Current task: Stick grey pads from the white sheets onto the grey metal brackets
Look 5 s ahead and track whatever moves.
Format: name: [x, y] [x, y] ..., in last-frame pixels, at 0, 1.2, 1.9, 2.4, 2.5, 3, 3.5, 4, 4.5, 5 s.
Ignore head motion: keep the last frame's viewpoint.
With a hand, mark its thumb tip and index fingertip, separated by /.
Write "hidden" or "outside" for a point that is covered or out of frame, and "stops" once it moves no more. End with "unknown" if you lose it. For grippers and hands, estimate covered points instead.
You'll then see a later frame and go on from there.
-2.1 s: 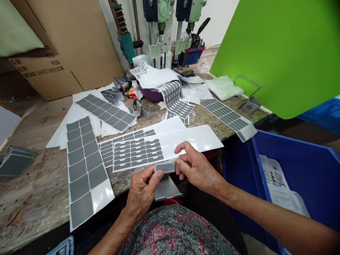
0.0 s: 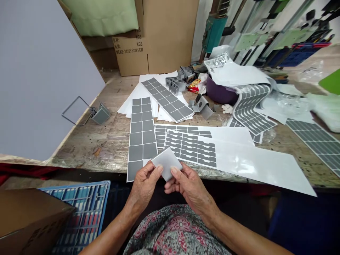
grey metal bracket: [167, 164] [142, 125] [146, 126] [146, 125] [146, 126] [142, 124] [170, 135] [236, 180] [239, 182] [237, 183]
square grey pad: [134, 170] [134, 170] [134, 170] [134, 170] [134, 170] [141, 170] [191, 199] [275, 187] [270, 186] [263, 186]
left hand: [164, 167]/[167, 165] [141, 127]/[143, 130] [145, 129]/[147, 132] [145, 128]/[147, 131] [145, 128]/[147, 131] [141, 126]/[143, 126] [172, 143]/[174, 138] [243, 200]/[245, 189] [247, 201]/[251, 192] [245, 201]/[244, 194]
right hand: [171, 167]/[168, 168] [148, 165]/[146, 160] [153, 160]/[152, 159] [155, 162]/[149, 158] [154, 162]/[151, 157] [151, 164]/[149, 169] [204, 176]/[206, 184] [265, 167]/[270, 173] [263, 168]/[269, 175] [257, 169]/[263, 176]

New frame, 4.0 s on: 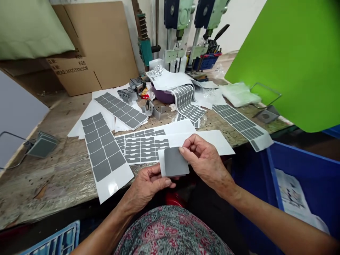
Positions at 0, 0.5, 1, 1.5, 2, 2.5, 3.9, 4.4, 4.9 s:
grey metal bracket: [169, 166] [171, 166] [171, 168] [172, 169] [176, 170] [176, 170] [174, 170] stops
square grey pad: [176, 161] [178, 161] [177, 163] [184, 164] [191, 167] [190, 167] [180, 167] [175, 167] [175, 167]
left hand: [173, 180]/[177, 170] [176, 179]/[180, 171] [176, 180]/[179, 174] [177, 180]/[179, 175] [180, 182]/[181, 178] [181, 182]/[181, 178] [178, 181]/[180, 177] [176, 181]/[179, 175] [175, 182]/[178, 176]
right hand: [180, 148]/[185, 151] [182, 149]/[186, 152] [181, 151]/[185, 155] [183, 154]/[187, 157] [187, 157]/[190, 160] [186, 157]/[190, 161] [181, 158]/[186, 161] stops

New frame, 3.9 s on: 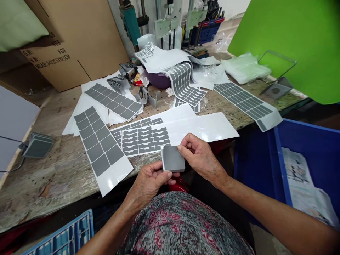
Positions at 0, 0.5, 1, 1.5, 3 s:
grey metal bracket: [172, 160] [169, 160] [169, 160] [169, 159] [169, 168]
square grey pad: [174, 158] [170, 159] [170, 159] [170, 159] [169, 168]
left hand: [176, 171]/[179, 166] [174, 172]/[177, 165] [173, 172]/[177, 166] [171, 172]/[173, 161] [160, 159]/[170, 164]
right hand: [179, 146]/[184, 150] [177, 146]/[181, 150] [178, 147]/[182, 151] [177, 147]/[181, 150] [169, 154]/[171, 157]

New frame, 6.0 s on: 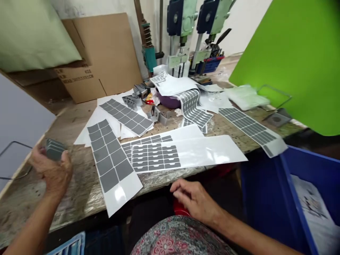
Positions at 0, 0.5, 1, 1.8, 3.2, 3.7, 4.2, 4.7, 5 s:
grey metal bracket: [54, 152] [48, 157] stops
square grey pad: [54, 152] [49, 157] stops
narrow notched grey pad: [169, 148] [169, 148] [169, 148] [169, 148] [171, 148] [193, 172] [193, 197] [214, 179] [220, 180]
grey metal bracket: [154, 113] [154, 113] [154, 113] [154, 113] [154, 113] [154, 113] [159, 108] [175, 153] [194, 186]
left hand: [72, 154]/[49, 144] [172, 154]/[171, 147] [172, 154]/[171, 146] [172, 150]/[170, 145] [171, 150]/[170, 145] [159, 117]/[157, 109] [163, 107]/[161, 103] [176, 155]/[184, 158] [200, 184]/[204, 184]
right hand: [175, 193]/[172, 195] [177, 148]/[174, 145] [177, 148]/[175, 147] [177, 147]/[174, 148] [178, 145]/[174, 148] [203, 163]/[202, 167] [205, 188]/[202, 196] [226, 173]/[220, 176] [225, 174]/[222, 180]

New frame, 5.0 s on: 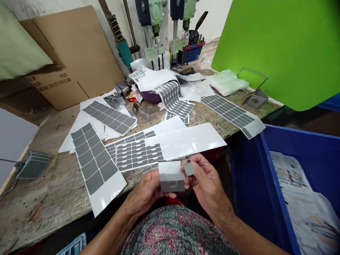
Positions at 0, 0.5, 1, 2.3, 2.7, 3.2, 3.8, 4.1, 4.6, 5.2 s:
narrow notched grey pad: [189, 168] [170, 172] [169, 172] [167, 171] [166, 172] [166, 172] [166, 172] [166, 172] [164, 171] [160, 177]
grey metal bracket: [171, 176] [172, 183] [173, 187] [170, 187] [170, 188] [171, 188] [171, 187] [171, 187] [167, 187] [157, 195]
left hand: [171, 175]/[178, 174] [173, 177]/[172, 168] [170, 172]/[174, 169] [165, 171]/[170, 171] [165, 170]/[170, 171] [168, 172]/[169, 173] [167, 171]/[170, 173] [168, 171]/[170, 170] [166, 171]/[167, 169] [158, 174]/[159, 176]
right hand: [190, 162]/[190, 168] [179, 171]/[185, 177] [179, 172]/[183, 179] [176, 174]/[179, 180] [175, 173]/[178, 179] [177, 172]/[179, 179] [174, 171]/[178, 178] [173, 171]/[178, 176] [175, 169]/[181, 170] [163, 192]/[167, 194]

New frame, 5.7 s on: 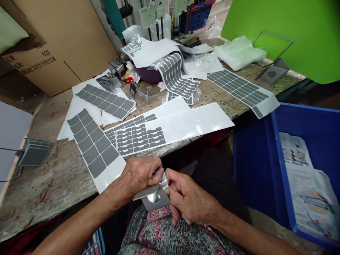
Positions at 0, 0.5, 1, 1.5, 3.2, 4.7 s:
narrow notched grey pad: [158, 165] [153, 172] [158, 166] [160, 162] [129, 217] hidden
grey metal bracket: [154, 192] [155, 187] [159, 182] [161, 176] [143, 205] [136, 129]
left hand: [159, 167]/[155, 174] [153, 159]/[150, 177] [160, 167]/[155, 173] [157, 160]/[158, 170] [149, 186]/[153, 187] [127, 122]/[133, 127]
right hand: [163, 192]/[163, 191] [159, 182]/[164, 188] [161, 178]/[154, 176] [164, 175]/[157, 170] [148, 168]/[150, 171] [154, 112]/[154, 112]

